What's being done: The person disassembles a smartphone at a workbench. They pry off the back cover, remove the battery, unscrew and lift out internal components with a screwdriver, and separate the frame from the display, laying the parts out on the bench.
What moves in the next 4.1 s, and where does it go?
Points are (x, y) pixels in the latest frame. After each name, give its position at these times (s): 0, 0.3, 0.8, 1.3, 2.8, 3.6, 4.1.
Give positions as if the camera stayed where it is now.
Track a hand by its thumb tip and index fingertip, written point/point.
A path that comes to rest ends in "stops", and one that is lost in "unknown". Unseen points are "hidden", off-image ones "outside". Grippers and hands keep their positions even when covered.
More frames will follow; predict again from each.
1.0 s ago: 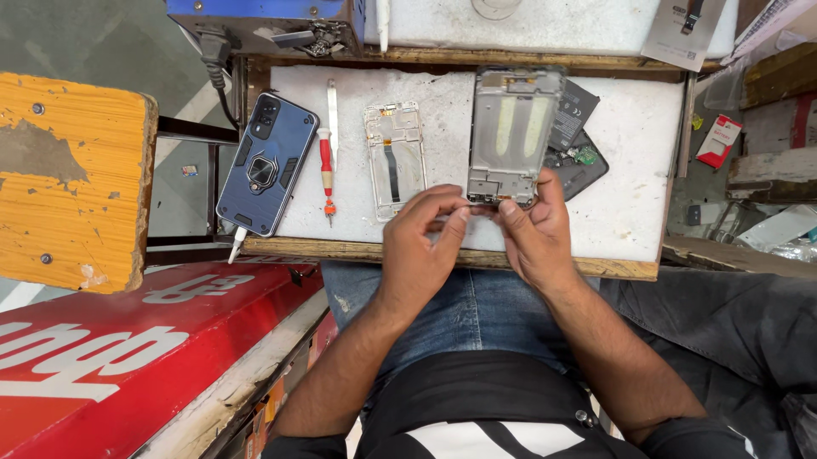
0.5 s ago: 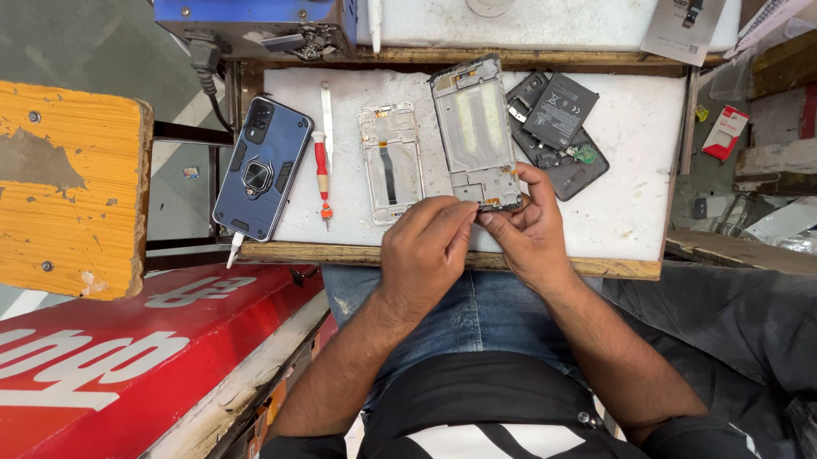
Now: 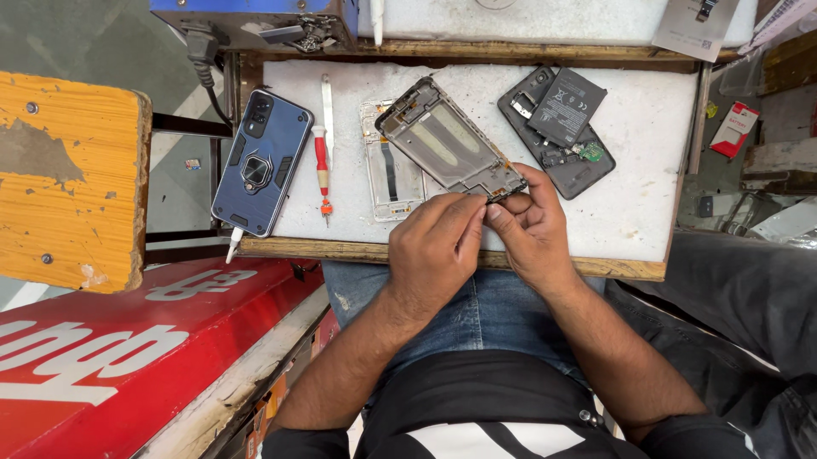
right hand: (492, 209)/(505, 167) (493, 210)/(505, 168) (496, 210)/(510, 169) (494, 213)/(504, 175) (505, 209)/(516, 170) (502, 209)/(513, 171) (503, 212)/(510, 201)

